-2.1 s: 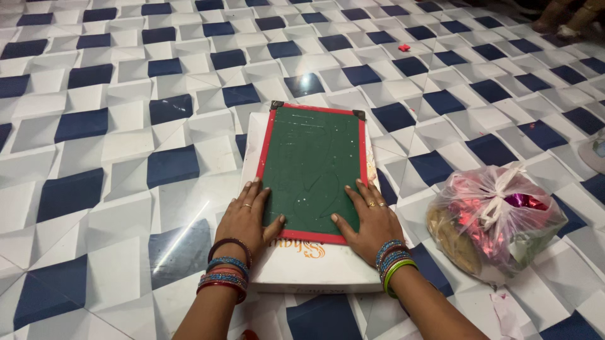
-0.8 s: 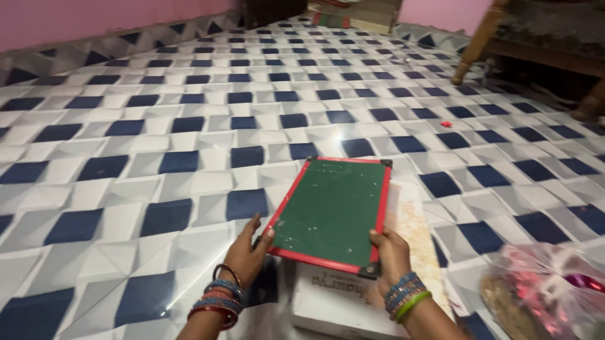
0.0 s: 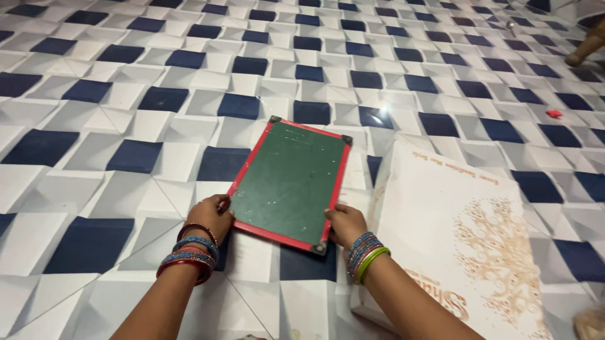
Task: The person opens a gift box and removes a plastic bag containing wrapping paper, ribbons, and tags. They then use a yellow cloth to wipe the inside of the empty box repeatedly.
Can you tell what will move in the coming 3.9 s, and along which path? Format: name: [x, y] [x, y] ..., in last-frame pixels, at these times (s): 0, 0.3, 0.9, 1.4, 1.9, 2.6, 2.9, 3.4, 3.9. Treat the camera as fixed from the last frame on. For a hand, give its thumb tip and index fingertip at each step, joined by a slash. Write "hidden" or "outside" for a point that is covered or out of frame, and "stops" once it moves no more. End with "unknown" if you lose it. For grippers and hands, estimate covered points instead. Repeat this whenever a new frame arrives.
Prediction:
green slate with red frame: [288, 182] [344, 245] stops
white printed box lid: [449, 241] [449, 241] [422, 227] [445, 231] [487, 249] [479, 230] [425, 196] [325, 177] [453, 218]
left hand: [233, 212]/[229, 199] [319, 221]/[308, 205] [390, 261]/[353, 265] [358, 261]/[366, 245] [427, 260]/[414, 259] [424, 290]/[424, 242] [335, 196]/[338, 203] [258, 200]/[233, 182] [344, 240]/[329, 220]
right hand: [326, 210]/[329, 207] [383, 214]/[381, 203] [452, 330]/[460, 299] [424, 327]/[434, 269] outside/[485, 292] outside/[582, 311] [532, 256]/[509, 247] [354, 216]/[355, 218] [411, 250]/[410, 238]

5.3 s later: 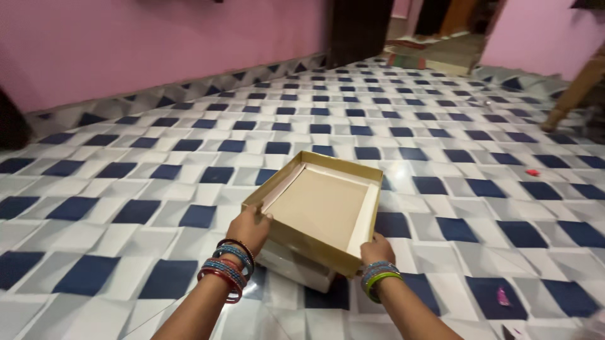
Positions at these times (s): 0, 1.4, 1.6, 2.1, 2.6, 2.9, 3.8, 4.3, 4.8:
gold cardboard box base: [317, 208] [273, 210] stops
translucent plastic bag: hidden outside [545, 293] [430, 308] [432, 311] [429, 308] [425, 315] stops
left hand: [268, 217]/[259, 206] [506, 312]/[494, 298] [478, 294]/[467, 280] [422, 312]/[418, 297] [423, 307]/[426, 300] [429, 299]/[425, 290] [419, 302]/[416, 296] [423, 302]/[420, 297] [416, 298]/[413, 295]
right hand: [368, 248]/[367, 234] outside [571, 303]/[570, 290] [438, 321]/[437, 311] [462, 301]/[460, 295] [441, 305]/[439, 295] [435, 312]/[436, 309] [433, 315]/[435, 308] [432, 307]/[436, 301]

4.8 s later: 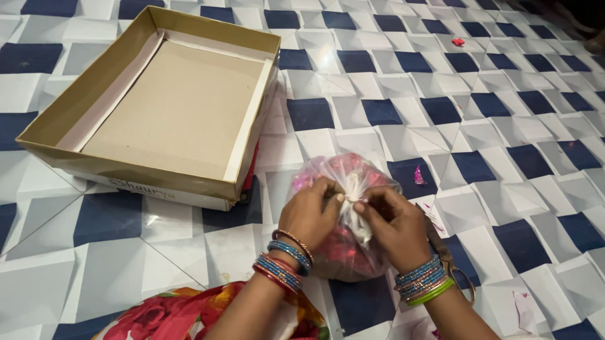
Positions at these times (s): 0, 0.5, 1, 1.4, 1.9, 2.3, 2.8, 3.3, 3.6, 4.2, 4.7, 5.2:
translucent plastic bag: [348, 216] [345, 216] [346, 216] [350, 222] [350, 222] [351, 217] [365, 216] [358, 217] [343, 223] [333, 212] [332, 227] [345, 217]
bunch of red and magenta foil wrapping paper: hidden hidden hidden hidden hidden hidden [377, 207] [354, 187] [342, 205] [326, 192] [331, 211] [339, 180]
left hand: [340, 198]/[336, 195] [343, 191]/[341, 191] [336, 187]/[333, 188] [335, 194]/[334, 192] [331, 190]/[323, 175] [337, 196]/[330, 167] [330, 184]/[323, 181] [290, 157]/[286, 154] [272, 150]/[258, 144] [295, 189]/[299, 160] [291, 265]/[283, 186] [322, 212]/[304, 183]
right hand: [355, 206]/[360, 199] [359, 201]/[363, 195] [361, 194]/[363, 190] [370, 199]/[369, 188] [398, 181]/[389, 174] [365, 192]/[373, 182] [403, 183]/[403, 183] [437, 189]/[441, 175] [414, 190]/[424, 166] [360, 199]/[356, 169] [371, 253]/[372, 194] [367, 240]/[382, 199]

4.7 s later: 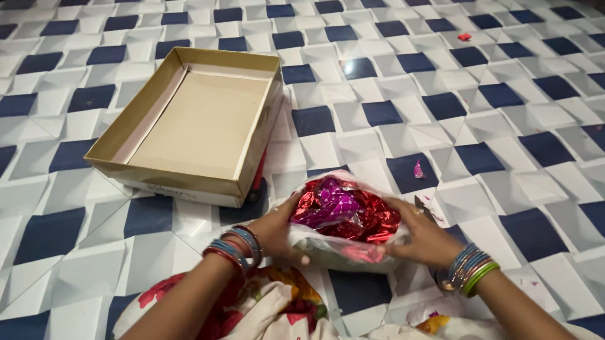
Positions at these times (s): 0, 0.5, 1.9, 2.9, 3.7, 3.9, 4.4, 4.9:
translucent plastic bag: [345, 225] [356, 215] [367, 198] [370, 209] [376, 226] [390, 236] stops
bunch of red and magenta foil wrapping paper: [343, 210] [350, 181] [382, 179] [376, 200] [400, 205] [397, 206] [396, 202] [408, 195]
left hand: [306, 258]/[299, 189] [334, 210]/[317, 185] [313, 208]/[316, 188] [349, 197]/[348, 180] [398, 187]/[394, 182] [396, 187]/[397, 181] [387, 169]/[386, 166] [396, 138]/[399, 134]
right hand: [383, 249]/[385, 194] [379, 237]/[393, 198] [398, 204]/[399, 196] [396, 163]/[403, 148] [428, 174]/[423, 154] [425, 172]/[421, 155] [402, 175]/[402, 152] [421, 158]/[407, 124]

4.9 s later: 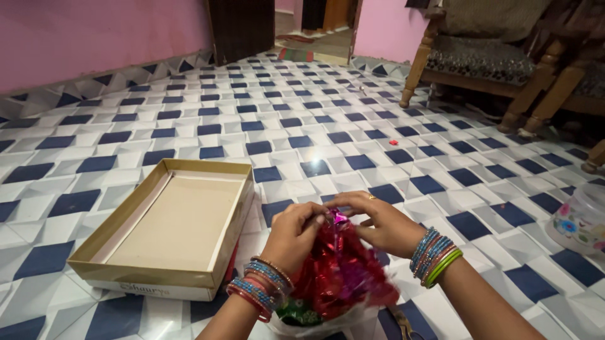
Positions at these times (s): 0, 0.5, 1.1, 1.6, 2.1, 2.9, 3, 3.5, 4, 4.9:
bunch of red and magenta foil wrapping paper: [338, 264] [319, 236] [340, 230] [341, 270] [348, 281] [347, 249] [353, 250] [420, 227] [480, 190] [475, 219]
left hand: [322, 218]/[325, 215] [311, 227]/[312, 221] [324, 245]/[309, 229] [325, 229]/[318, 242] [317, 248]/[310, 239] [293, 203]/[286, 196] [311, 205]/[297, 192] [383, 218]/[386, 198] [407, 180]/[388, 152] [404, 224]/[411, 206]
right hand: [344, 233]/[330, 207] [351, 236]/[353, 223] [382, 236]/[381, 219] [371, 247]/[379, 217] [396, 245]/[387, 224] [388, 276]/[380, 260] [389, 273]/[383, 259] [398, 230]/[399, 176] [510, 169]/[530, 155] [442, 233]/[459, 218]

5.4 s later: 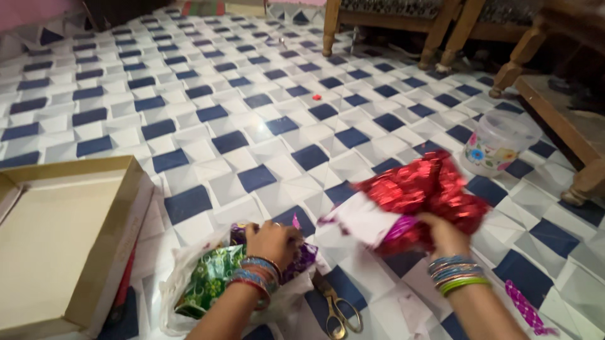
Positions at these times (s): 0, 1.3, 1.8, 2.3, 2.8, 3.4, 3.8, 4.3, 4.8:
bunch of red and magenta foil wrapping paper: [416, 203] [349, 186] stops
folded purple floral wrapping paper: [293, 255] [283, 249] [281, 255] [286, 266] [287, 276] [344, 170] [372, 187] [379, 223] [379, 223]
left hand: [292, 244]/[298, 245] [269, 260]/[274, 240] [279, 235]/[279, 236] [282, 251]/[283, 242] [280, 258]/[282, 251] [263, 250]/[257, 221] [309, 245]/[305, 216] [247, 264]/[251, 243] outside/[197, 282]
right hand: [422, 213]/[426, 206] [303, 239]/[305, 231] [299, 244]/[304, 238] [348, 281]/[356, 279] [289, 263]/[298, 237] [368, 185]/[376, 176] [367, 217]/[363, 203] [321, 234]/[321, 225] [223, 339]/[227, 281]

